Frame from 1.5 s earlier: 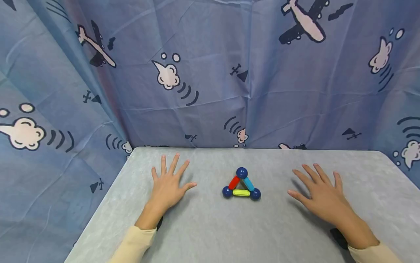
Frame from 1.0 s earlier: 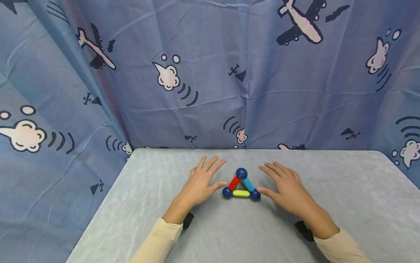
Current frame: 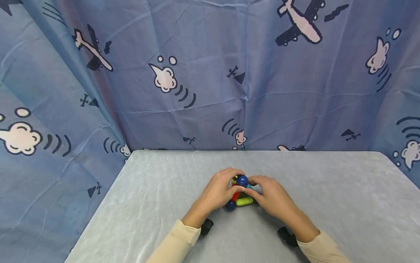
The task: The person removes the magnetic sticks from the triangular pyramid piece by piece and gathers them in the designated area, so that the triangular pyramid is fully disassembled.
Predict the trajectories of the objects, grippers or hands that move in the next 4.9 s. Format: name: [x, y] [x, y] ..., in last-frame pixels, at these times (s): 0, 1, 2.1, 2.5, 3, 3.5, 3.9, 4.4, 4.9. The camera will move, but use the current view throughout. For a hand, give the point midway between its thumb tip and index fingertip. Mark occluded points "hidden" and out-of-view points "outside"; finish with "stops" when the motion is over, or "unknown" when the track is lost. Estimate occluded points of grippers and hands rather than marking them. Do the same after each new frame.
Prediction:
dark blue magnetic ball: [242, 180] [236, 178] [210, 185] [210, 188] [214, 193] stops
red magnetic stick: [236, 194] [236, 193] [220, 195] [221, 197] [226, 201] stops
yellow-green magnetic stick: [234, 180] hidden [221, 183] [222, 185] [226, 188] stops
left hand: [252, 181] [247, 178] [219, 186] [220, 189] [223, 194] stops
right hand: [251, 186] [257, 184] [278, 191] [283, 193] [288, 195] [290, 196] unknown

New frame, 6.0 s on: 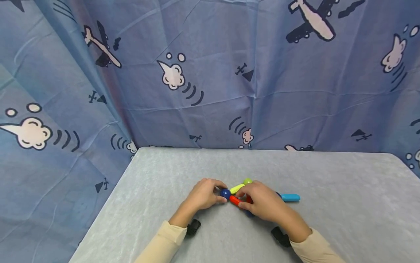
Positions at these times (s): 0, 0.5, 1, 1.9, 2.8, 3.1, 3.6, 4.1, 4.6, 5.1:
magnetic stick-and-ball pyramid: [249, 197] [247, 196] [246, 195] [246, 196] [252, 200] [252, 200] [255, 204] [255, 204] [262, 200] [264, 199]
red magnetic stick: [236, 201] [237, 201] [237, 201] [237, 201] [240, 203] [240, 203] [242, 208] [243, 207] [248, 200] [250, 200]
yellow-green magnetic stick: [237, 188] [238, 188] [237, 189] [236, 188] [234, 188] [234, 188] [235, 190] [236, 190] [245, 185] [247, 185]
right hand: [244, 202] [243, 204] [243, 205] [243, 204] [242, 185] [242, 189] [245, 191] [245, 190] [253, 186] [255, 184]

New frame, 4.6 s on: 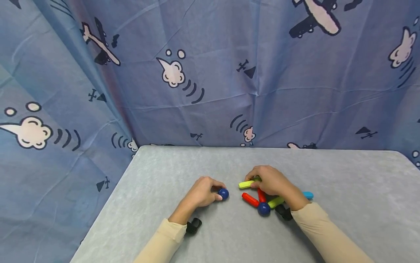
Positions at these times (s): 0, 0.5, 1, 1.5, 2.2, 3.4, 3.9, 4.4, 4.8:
dark blue magnetic ball: [223, 194] [223, 194] [220, 189] [217, 172] [216, 161] stops
left hand: [231, 193] [231, 193] [229, 188] [227, 171] [225, 160] [224, 158] [226, 163] [250, 190] [256, 199]
right hand: [255, 185] [257, 183] [263, 181] [268, 181] [268, 182] [267, 181] [271, 186] [271, 203] [271, 209]

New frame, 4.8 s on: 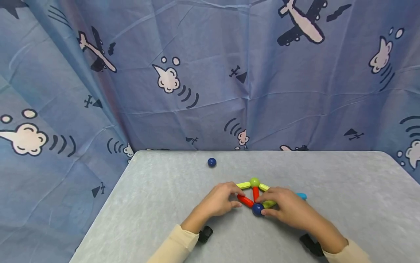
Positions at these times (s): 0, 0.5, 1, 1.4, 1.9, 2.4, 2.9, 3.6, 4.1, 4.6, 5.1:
red magnetic stick: [245, 200] [244, 203] [243, 207] [243, 207] [242, 207] [235, 200] [225, 191] [206, 182] [199, 178] stops
yellow-green magnetic stick: [243, 186] [243, 186] [243, 186] [243, 185] [244, 185] [251, 182] [248, 184] [246, 187] stops
left hand: [250, 200] [249, 204] [249, 209] [248, 208] [247, 206] [241, 201] [232, 192] [213, 182] [206, 179] stops

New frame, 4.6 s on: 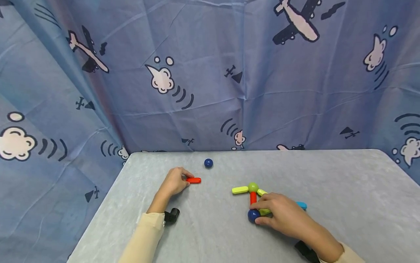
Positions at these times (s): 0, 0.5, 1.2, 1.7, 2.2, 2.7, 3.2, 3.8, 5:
yellow-green magnetic stick: [240, 190] [240, 189] [239, 191] [237, 194] [236, 194] [236, 195] [236, 196] [235, 197] [215, 195]
left hand: [199, 181] [199, 179] [197, 176] [228, 186] [243, 196] [242, 196] [243, 198] [242, 198] [222, 196]
right hand: [259, 216] [259, 216] [258, 219] [256, 221] [258, 195] [255, 191] [253, 192] [253, 194] [257, 192]

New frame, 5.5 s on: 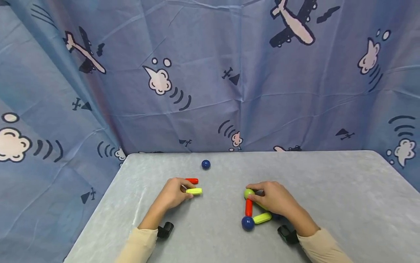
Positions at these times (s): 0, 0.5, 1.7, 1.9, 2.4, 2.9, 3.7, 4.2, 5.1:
magnetic stick-and-ball pyramid: [254, 210] [254, 210] [254, 211] [255, 210] [255, 211] [255, 211] [256, 211] [255, 211] [243, 227]
yellow-green magnetic stick: [194, 191] [183, 193] [188, 188] stops
left hand: [202, 192] [191, 195] [195, 189] [195, 189] [195, 189] [193, 188] [192, 184] [219, 196] [240, 214]
right hand: [254, 193] [253, 194] [253, 195] [253, 195] [253, 195] [253, 195] [260, 194] [261, 205] [246, 216]

